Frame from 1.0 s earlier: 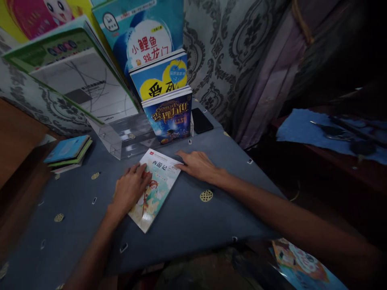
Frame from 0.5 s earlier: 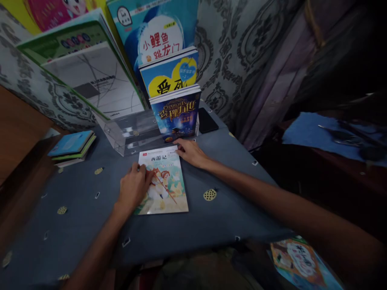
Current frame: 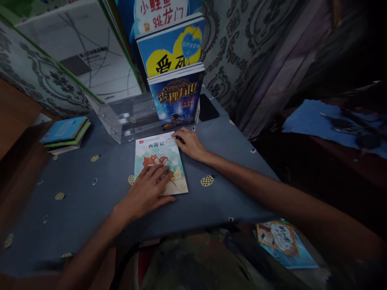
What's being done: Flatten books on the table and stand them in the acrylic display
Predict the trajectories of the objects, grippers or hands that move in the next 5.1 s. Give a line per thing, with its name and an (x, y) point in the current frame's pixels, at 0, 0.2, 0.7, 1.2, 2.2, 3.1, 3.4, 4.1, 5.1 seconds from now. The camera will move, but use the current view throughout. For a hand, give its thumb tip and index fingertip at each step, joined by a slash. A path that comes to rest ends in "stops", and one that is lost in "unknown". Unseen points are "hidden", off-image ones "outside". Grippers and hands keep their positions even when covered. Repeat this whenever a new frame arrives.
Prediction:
Journey to the West (西游记) picture book: (160, 164) (159, 163) (159, 162) (160, 165) (159, 170) (137, 157) (138, 154) (106, 126) (65, 35)
left hand: (174, 194)/(173, 173) (172, 194)/(174, 177) (172, 193)/(174, 179) (148, 165)/(143, 152) (133, 154)/(133, 153) (102, 135)/(123, 136) (102, 141)/(123, 142) (77, 136)/(85, 128) (39, 57)/(42, 48)
right hand: (176, 140)/(170, 138) (176, 146)/(170, 143) (175, 164)/(170, 155) (170, 175)/(167, 159) (166, 160)/(170, 140) (145, 136)/(138, 136) (153, 139)/(146, 134) (124, 119)/(119, 117) (72, 13)/(88, 18)

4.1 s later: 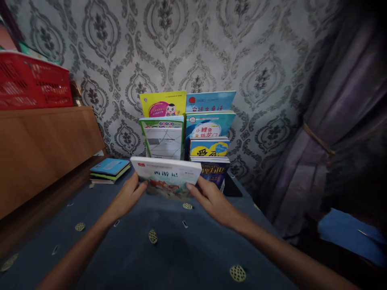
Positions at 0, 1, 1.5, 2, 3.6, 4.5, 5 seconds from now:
Journey to the West (西游记) picture book: (167, 180) (164, 133) (163, 130) (163, 132) (164, 139) stops
left hand: (147, 180)/(149, 176) (147, 136)/(148, 132) (147, 133)/(149, 129) (148, 135)/(150, 131) (148, 140)/(148, 141) (149, 140)/(148, 143) (151, 134)/(150, 131)
right hand: (186, 183)/(178, 178) (177, 133)/(177, 130) (175, 129)/(177, 127) (178, 121)/(177, 105) (178, 148)/(178, 135) (173, 147)/(175, 138) (173, 148)/(179, 136)

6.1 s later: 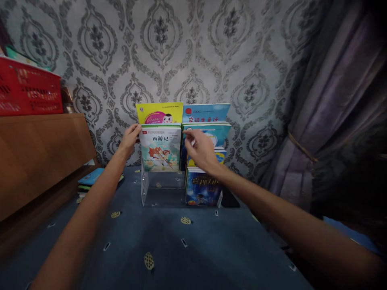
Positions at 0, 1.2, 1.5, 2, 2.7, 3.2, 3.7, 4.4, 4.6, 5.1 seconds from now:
left hand: (142, 124)/(142, 130) (164, 120)/(161, 116) (187, 127)/(185, 125) (147, 138)/(148, 132) (143, 160)/(143, 151) (145, 156)/(142, 145) (144, 156)/(142, 144) (143, 156)/(141, 144) (136, 140)/(137, 132) (143, 124)/(146, 128)
right hand: (185, 139)/(180, 133) (218, 129)/(219, 121) (220, 130)/(220, 120) (222, 147)/(216, 133) (165, 177)/(173, 160) (164, 167)/(175, 157) (167, 164)/(177, 156) (166, 165)/(177, 157) (168, 165)/(179, 154) (158, 142)/(160, 126)

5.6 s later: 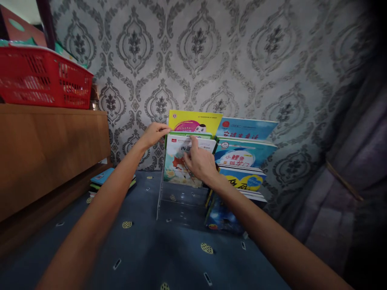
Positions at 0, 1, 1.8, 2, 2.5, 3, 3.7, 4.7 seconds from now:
thin light blue book: (104, 176) (104, 176) (104, 176) (104, 176) (104, 176) (104, 176) (104, 176) (116, 182)
left hand: (170, 131)/(173, 134) (174, 146)/(173, 142) (172, 139)/(170, 135) (171, 133)/(172, 132) (169, 131)/(172, 134) (169, 131)/(172, 134) (137, 196)/(138, 195) (121, 192)/(116, 188)
right hand: (186, 153)/(193, 136) (186, 155)/(193, 134) (187, 154)/(194, 132) (191, 150)/(200, 130) (192, 153)/(204, 129) (193, 154)/(200, 135) (175, 254)/(166, 231) (178, 260)/(169, 257)

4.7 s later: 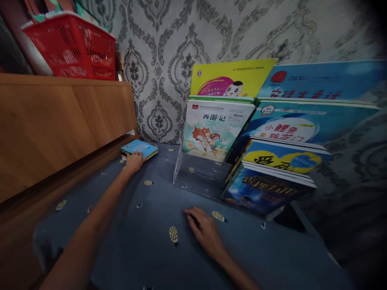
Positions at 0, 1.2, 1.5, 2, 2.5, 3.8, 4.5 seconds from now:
thin light blue book: (140, 148) (140, 176) (144, 192) (147, 197) (155, 205) (204, 256) (207, 246)
left hand: (145, 158)/(142, 155) (149, 191)/(144, 190) (158, 207)/(152, 204) (144, 186)/(142, 179) (144, 190)/(141, 182) (172, 212)/(179, 204) (175, 213)/(181, 204)
right hand: (189, 216)/(181, 212) (189, 217)/(181, 213) (188, 217)/(181, 213) (188, 217)/(181, 214) (192, 214)/(184, 209) (184, 226)/(177, 214) (198, 229)/(192, 212)

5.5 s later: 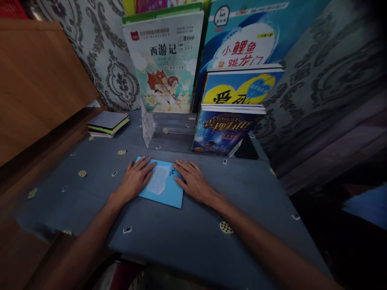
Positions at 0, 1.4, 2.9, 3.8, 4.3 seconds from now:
thin light blue book: (157, 180) (157, 179) (203, 188) (204, 189) (204, 191)
left hand: (151, 172)/(156, 163) (168, 203)/(170, 184) (223, 220)/(221, 197) (180, 162)/(185, 162) (176, 162)/(182, 163)
right hand: (174, 177)/(169, 166) (178, 174)/(172, 164) (228, 178)/(219, 170) (230, 178)/(222, 172) (173, 208)/(167, 202)

